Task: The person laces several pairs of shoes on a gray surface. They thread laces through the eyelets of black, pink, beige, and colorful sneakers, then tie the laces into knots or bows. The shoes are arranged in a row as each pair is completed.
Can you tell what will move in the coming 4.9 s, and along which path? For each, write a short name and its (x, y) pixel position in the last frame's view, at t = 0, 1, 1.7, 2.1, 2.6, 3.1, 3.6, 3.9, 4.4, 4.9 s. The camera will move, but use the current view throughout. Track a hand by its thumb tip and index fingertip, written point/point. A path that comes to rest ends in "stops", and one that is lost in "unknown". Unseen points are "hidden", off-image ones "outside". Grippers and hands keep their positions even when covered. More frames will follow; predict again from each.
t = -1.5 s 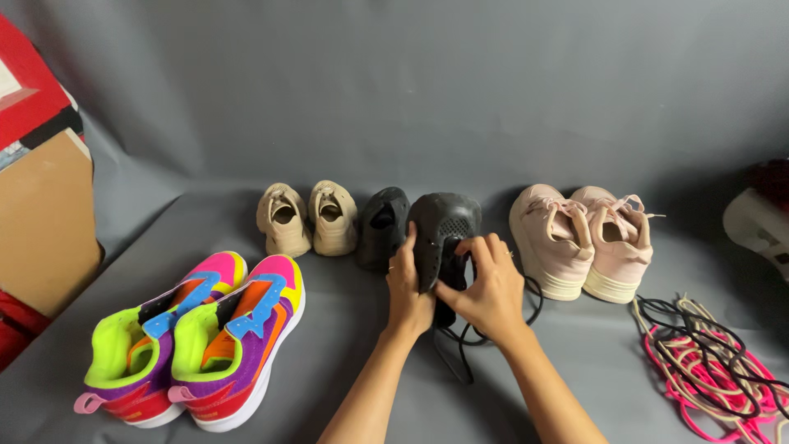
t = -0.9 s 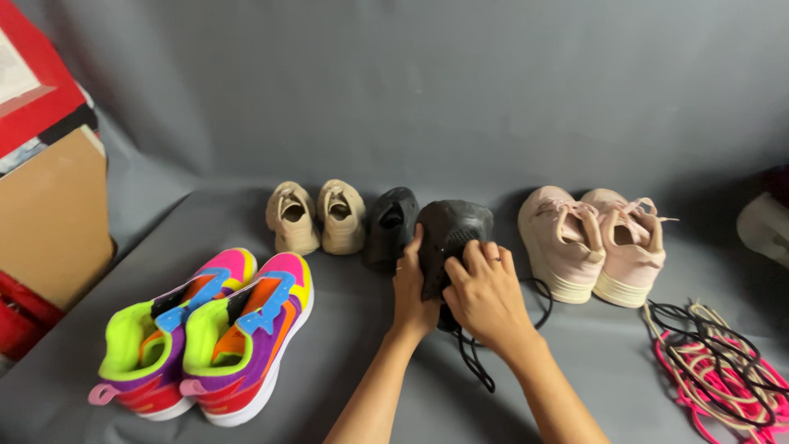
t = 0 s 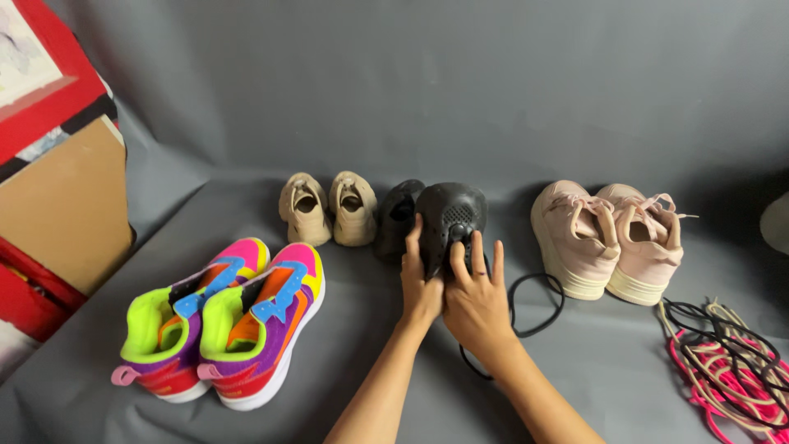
black foam shoe: (450, 228) (436, 234) (416, 246) (419, 236) (429, 234) (424, 234) (435, 233) (403, 232) (435, 236) (422, 241)
black shoelace: (524, 323) (494, 320) (460, 323) (477, 304) (470, 315) (489, 324) (487, 339) (495, 329) (495, 347) (495, 355)
left hand: (440, 252)/(418, 212) (455, 246)/(396, 216) (418, 235)/(374, 227) (434, 237)/(379, 231) (450, 242)/(397, 229) (433, 234)/(381, 220) (458, 243)/(409, 225) (400, 222)/(359, 223) (457, 241)/(408, 226) (434, 237)/(380, 219)
right hand: (448, 294)/(449, 269) (473, 260)/(475, 252) (472, 418)/(466, 425) (477, 273)/(476, 276) (460, 267)/(463, 271) (487, 270)/(487, 266) (465, 258)/(468, 253) (446, 406)/(446, 409) (464, 271)/(473, 254) (450, 304)/(452, 306)

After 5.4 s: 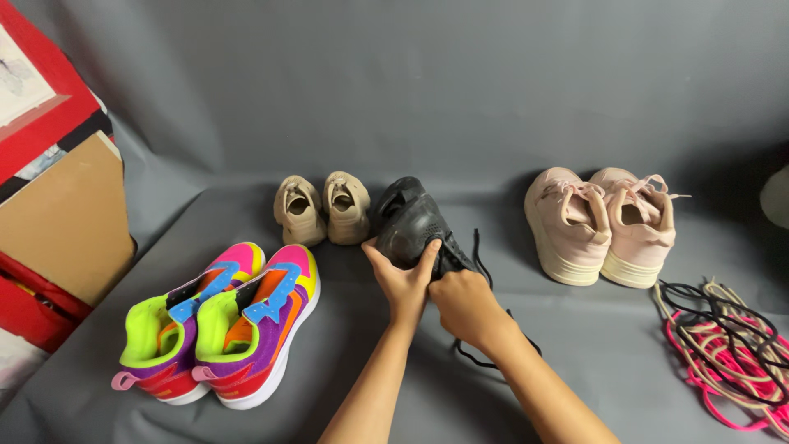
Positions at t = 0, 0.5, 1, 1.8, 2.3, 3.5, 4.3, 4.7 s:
black foam shoe: (417, 234) (429, 239) (443, 229) (446, 226) (458, 244) (467, 222) stops
black shoelace: (475, 345) (497, 337) (496, 333) (496, 333) (496, 333) (501, 337) outside (762, 325)
left hand: (436, 240)/(390, 228) (449, 241)/(400, 225) (466, 249)/(446, 254) (468, 242)/(465, 239) (400, 223)/(413, 228) (476, 259)/(475, 256) (596, 319)/(596, 295) (765, 335)/(750, 313)
right hand: (448, 303)/(446, 304) (470, 253)/(476, 230) (474, 245)/(487, 213) (483, 238)/(481, 225) (501, 239)/(499, 226) (472, 338)/(469, 280) outside (762, 341)/(762, 315)

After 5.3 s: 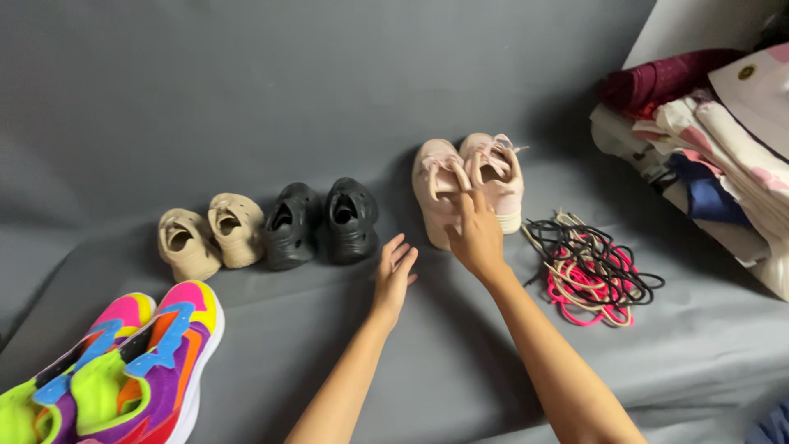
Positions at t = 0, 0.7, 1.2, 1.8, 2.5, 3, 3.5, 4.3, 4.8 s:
pale pink sneaker: (443, 191) (395, 221) (353, 223) (402, 274) (393, 285) stops
pale pink shoelace: (441, 164) (441, 164) (363, 215) (426, 225) (409, 224) (407, 221) (404, 227) (399, 233) (402, 234)
left hand: (412, 250)/(400, 235) (399, 276)/(354, 232) (354, 283)/(299, 237) (381, 282)/(374, 254) (378, 222)/(360, 216) (383, 221)/(375, 221) (386, 228)/(381, 228) (382, 232)/(389, 233) (387, 234)/(392, 239)
right hand: (445, 228)/(453, 198) (414, 319)/(417, 308) (339, 244)/(343, 232) (406, 203)/(405, 206) (402, 213)/(399, 215) (400, 214)/(397, 214) (397, 220)/(404, 208) (394, 231)/(388, 223) (396, 235)/(398, 225)

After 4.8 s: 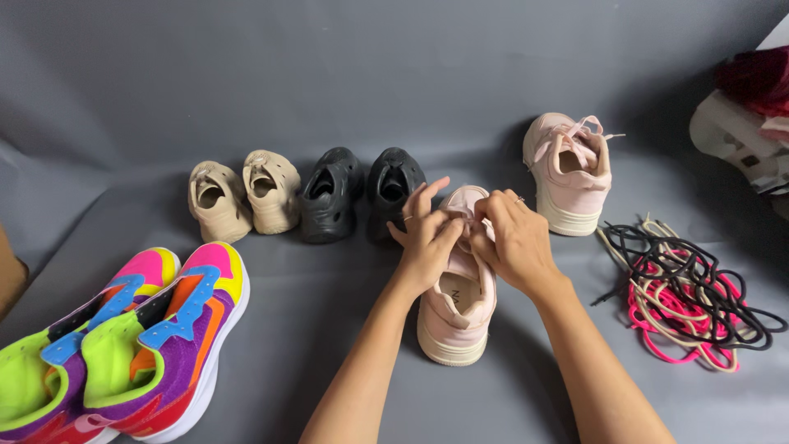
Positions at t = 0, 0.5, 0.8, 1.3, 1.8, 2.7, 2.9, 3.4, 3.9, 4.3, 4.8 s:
pale pink sneaker: (456, 284) (456, 284) (456, 284) (456, 284) (456, 284) (456, 284) (456, 284) (475, 294) (475, 296) (467, 299) (457, 296)
pale pink shoelace: (467, 224) (459, 219) (461, 219) (463, 224) (472, 223) (472, 246) (483, 248) (475, 247) (441, 248) (451, 250) (462, 244)
left hand: (461, 225)/(464, 231) (448, 219)/(457, 221) (447, 222)/(456, 219) (454, 223)/(461, 221) (460, 222)/(464, 212) (432, 166)/(417, 150) (441, 235)/(436, 205) (440, 213)/(448, 238) (366, 161)/(391, 175) (456, 284)/(433, 195) (444, 278)/(435, 215)
right hand: (476, 228)/(482, 217) (476, 223)/(469, 209) (474, 231)/(471, 222) (479, 231)/(476, 217) (467, 236)/(472, 225) (534, 185)/(523, 176) (527, 218)/(540, 191) (508, 282)/(508, 243) (499, 286)/(488, 249) (471, 266)/(473, 258) (476, 267)/(469, 233)

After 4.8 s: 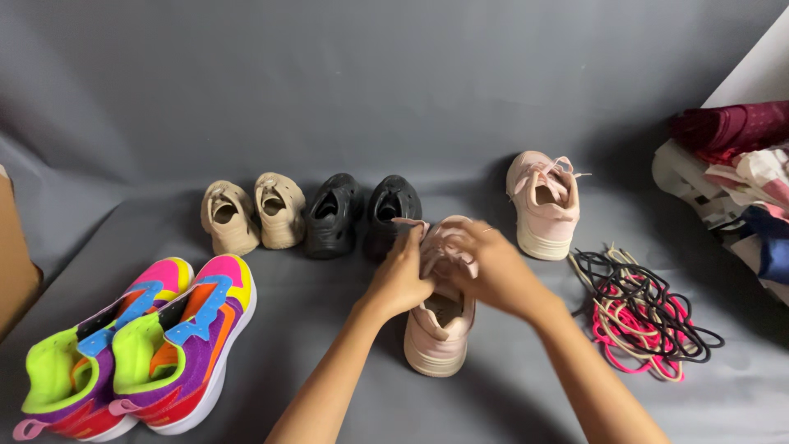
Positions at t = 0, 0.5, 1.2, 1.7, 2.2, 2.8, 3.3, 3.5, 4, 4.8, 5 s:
pale pink sneaker: (440, 300) (431, 327) (423, 338) (426, 342) (427, 339) (429, 342) (428, 346) (427, 334) stops
pale pink shoelace: (444, 249) (410, 281) (442, 285) (424, 292) (434, 273) (389, 287) (436, 287) (446, 283) (451, 272) (425, 285) (463, 287)
left hand: (429, 280)/(423, 226) (416, 305)/(387, 253) (415, 290)/(425, 279) (426, 286)/(437, 298) (435, 284)/(429, 279) (346, 226)/(357, 242) (417, 315)/(430, 264) (411, 300)/(424, 256) (403, 305)/(396, 255) (406, 310)/(406, 260) (423, 303)/(436, 279)
right hand: (455, 269)/(450, 241) (428, 314)/(422, 300) (444, 313)/(442, 291) (447, 310)/(443, 294) (436, 268)/(434, 268) (449, 296)/(444, 289) (459, 274)/(448, 276) (486, 258)/(476, 264) (521, 232)/(518, 228) (460, 275)/(448, 275) (486, 260)/(490, 241)

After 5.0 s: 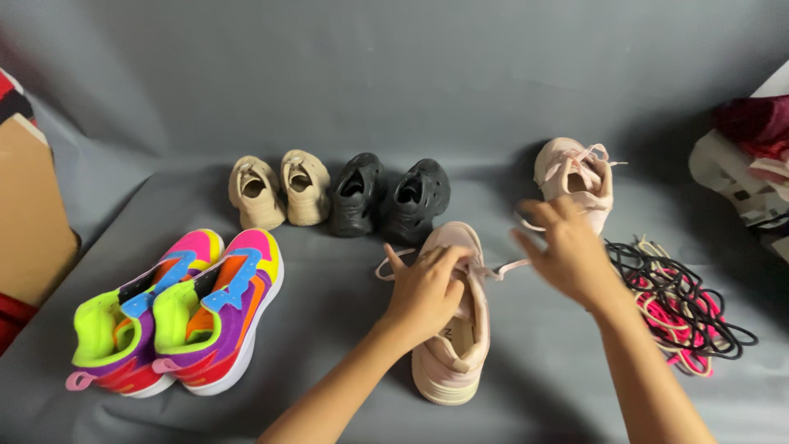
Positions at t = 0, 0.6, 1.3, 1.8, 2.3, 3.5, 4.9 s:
pale pink sneaker: (451, 314) (452, 316) (449, 315) (451, 323) (446, 334) stops
pale pink shoelace: (491, 266) (434, 245) (421, 222) (357, 251) (438, 274) (455, 264) (415, 250)
left hand: (450, 281)/(463, 257) (437, 235)/(437, 254) (370, 166)/(382, 179) (292, 179)/(303, 184) (437, 289)/(425, 286) (442, 278)/(430, 267) (366, 188)/(389, 197)
right hand: (516, 240)/(521, 221) (486, 284)/(488, 271) (482, 286)/(483, 270) (484, 287)/(486, 273) (451, 295)/(442, 281) (476, 271)/(475, 257) (478, 277)/(482, 275)

